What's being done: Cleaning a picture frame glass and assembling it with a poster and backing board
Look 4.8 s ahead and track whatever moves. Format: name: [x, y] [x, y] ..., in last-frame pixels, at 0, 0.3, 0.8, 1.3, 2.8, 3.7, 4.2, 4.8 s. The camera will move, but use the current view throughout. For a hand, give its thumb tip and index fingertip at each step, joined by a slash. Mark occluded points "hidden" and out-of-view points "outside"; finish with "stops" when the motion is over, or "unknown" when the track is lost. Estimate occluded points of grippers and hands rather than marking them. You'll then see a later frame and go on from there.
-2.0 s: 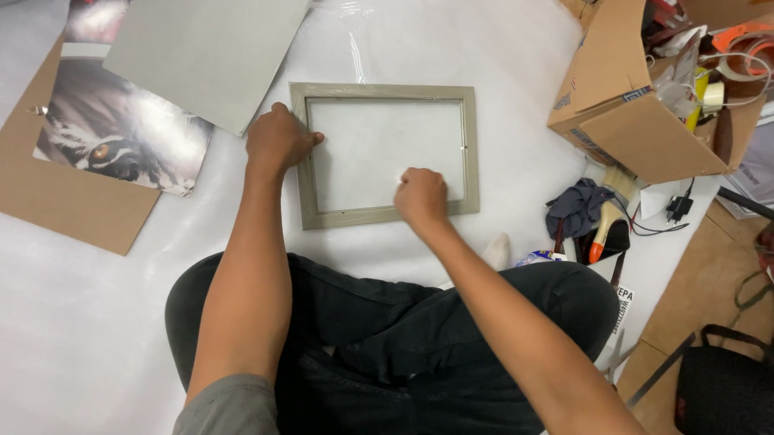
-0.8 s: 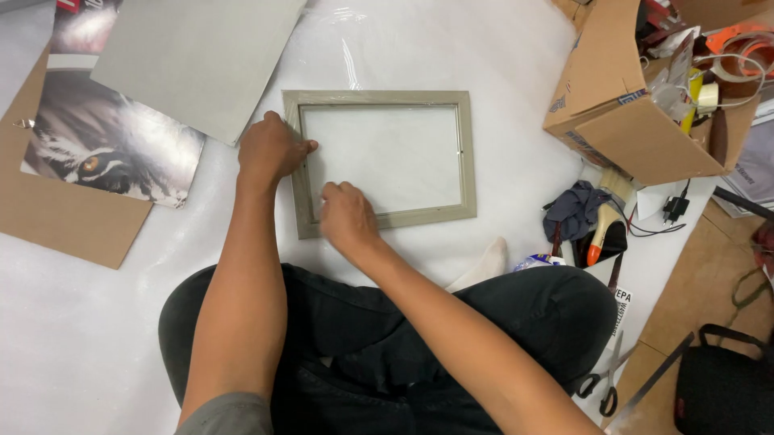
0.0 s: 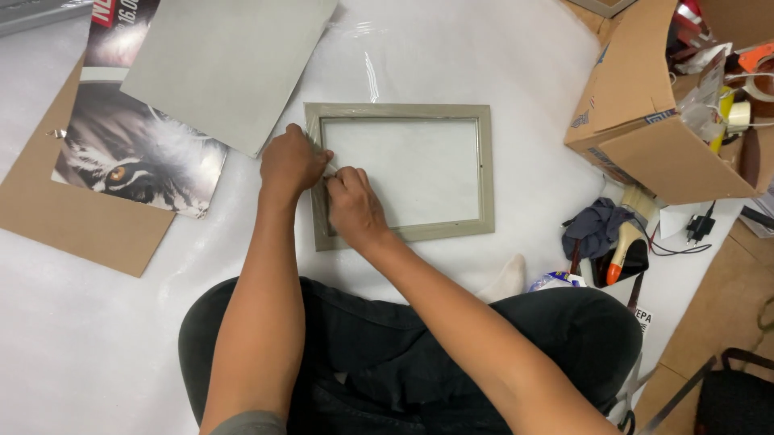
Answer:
white tissue: [330, 172] [341, 123] [476, 128] [358, 128] [331, 123] [423, 200] [440, 191] [330, 196]
right hand: [334, 186]/[329, 189] [345, 140]/[338, 135] [476, 144]/[470, 136] [361, 162]/[352, 138] [353, 177]/[333, 129] [377, 224]/[418, 206] [404, 222]/[440, 199] [305, 240]/[329, 203]

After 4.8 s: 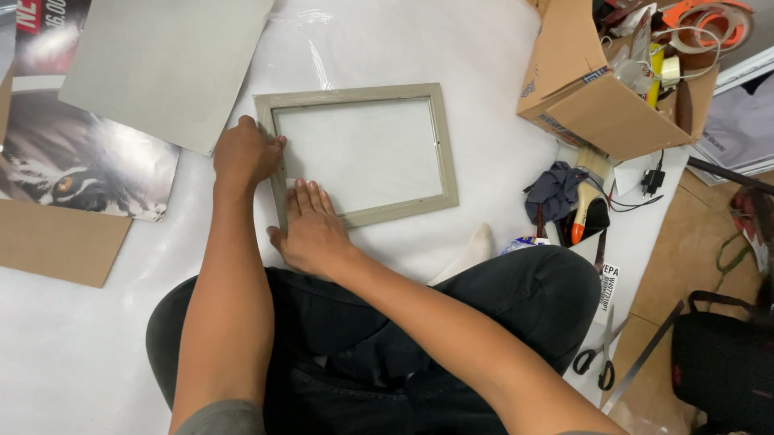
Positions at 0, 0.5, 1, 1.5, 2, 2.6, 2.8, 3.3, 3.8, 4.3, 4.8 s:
white tissue: [291, 184] [417, 128] [310, 153] [338, 114] [410, 154] [299, 201] [304, 200] [392, 178] [346, 173] [386, 153] [286, 141]
right hand: [271, 228]/[292, 192] [381, 150]/[416, 135] [300, 201]/[312, 161] [322, 156]/[341, 121] [385, 187]/[411, 160] [285, 240]/[300, 209] [292, 239]/[305, 207] [362, 208]/[390, 184] [344, 207]/[349, 178] [367, 182]/[385, 160] [294, 188]/[289, 149]

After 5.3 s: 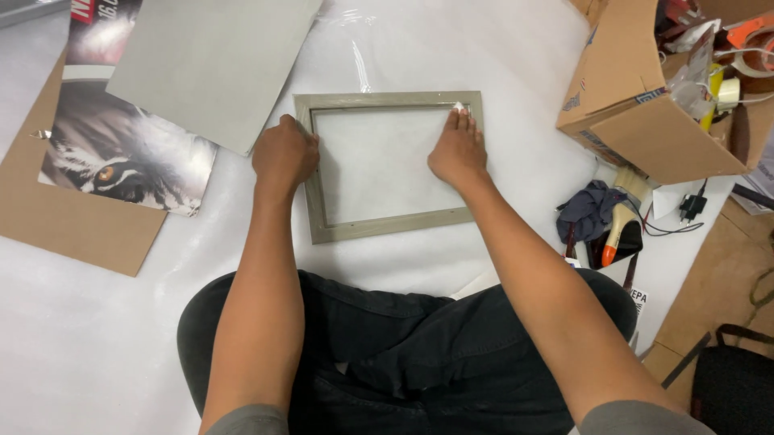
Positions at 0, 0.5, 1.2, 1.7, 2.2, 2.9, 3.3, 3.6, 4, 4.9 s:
white tissue: [460, 108] [332, 135] [346, 172] [367, 189] [388, 165] [411, 185] [380, 193] [363, 196] [441, 176] [406, 117]
right hand: [445, 155]/[457, 113] [324, 198]/[330, 145] [339, 222]/[333, 175] [381, 193]/[380, 170] [393, 172]/[396, 166] [422, 197]/[418, 198] [383, 207]/[380, 209] [365, 207]/[365, 208] [445, 186]/[446, 189] [405, 138]/[407, 137]

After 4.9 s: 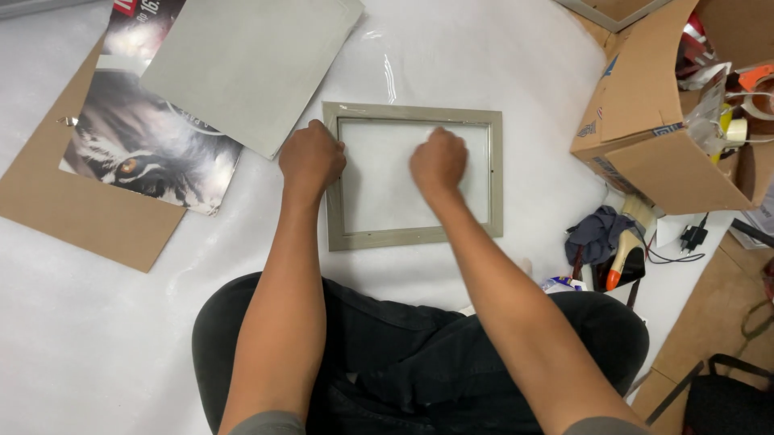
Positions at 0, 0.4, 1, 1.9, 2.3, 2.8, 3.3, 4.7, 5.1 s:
white tissue: [435, 130] [395, 125] [557, 174] stops
gray paper sheet: [252, 64] [252, 64] [252, 64] [305, 52] [424, 80] [477, 145] [443, 177] [433, 192] [431, 192]
left hand: [340, 150]/[320, 146] [343, 151]/[321, 147] [275, 110]/[222, 111] [237, 102]/[227, 104] [316, 92]/[307, 68] [378, 146]/[376, 131] [353, 157]/[323, 187] [350, 168]/[322, 185] [352, 166]/[321, 186]
right hand: [429, 150]/[431, 149] [400, 148]/[401, 145] [567, 161]/[594, 147] [523, 157]/[525, 142] [551, 129]/[527, 133] [489, 166]/[496, 158] [488, 173]/[502, 171] stops

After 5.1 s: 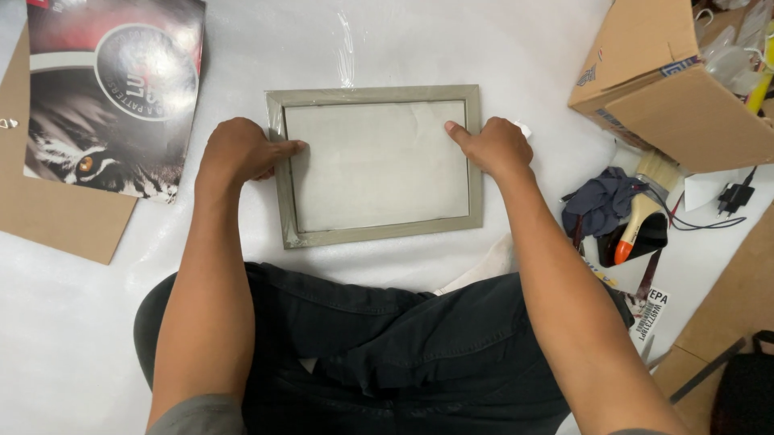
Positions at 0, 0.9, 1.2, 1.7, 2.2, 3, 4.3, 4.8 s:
clear plastic sheet: [346, 41] [346, 41] [346, 41] [346, 41] [346, 41] [400, 61] [397, 176] [391, 138]
left hand: [299, 145]/[270, 169] [307, 182]/[265, 144] [307, 183]/[265, 144] [307, 181]/[262, 145] [330, 90]/[298, 67] [363, 58]/[356, 56] [395, 222]/[417, 170] [391, 217]/[400, 143]
right hand: [453, 131]/[483, 140] [438, 169]/[481, 131] [438, 170]/[482, 130] [440, 169]/[481, 131] [445, 125]/[489, 93] [453, 94]/[488, 59] [437, 197]/[434, 161] [421, 190]/[415, 138]

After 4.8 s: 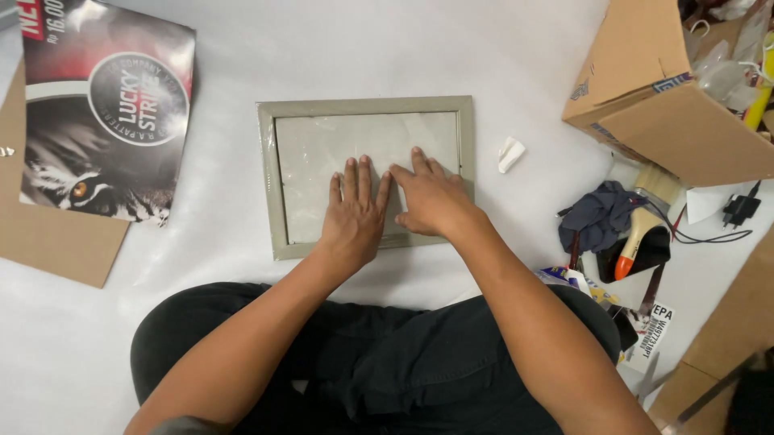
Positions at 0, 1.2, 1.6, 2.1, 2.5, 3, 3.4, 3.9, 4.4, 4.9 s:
brown backing board: [48, 233] [48, 233] [28, 216] outside [123, 184] [367, 91] [378, 108] [486, 89] [394, 120] [368, 140]
clear plastic sheet: [369, 169] [356, 192] [356, 192] [356, 192] [356, 192] [356, 192] [356, 192] [356, 192] [356, 192] hidden
left hand: [374, 246]/[383, 173] [250, 131]/[189, 99] [91, 230]/[38, 264] outside unknown
right hand: [402, 220]/[397, 169] [402, 183]/[408, 143] [395, 183]/[403, 146] [403, 179]/[414, 143] [409, 135]/[449, 75] [491, 84]/[496, 56] [468, 88]/[471, 97] [595, 55]/[583, 37] [484, 87]/[480, 93] [450, 141]/[451, 95]

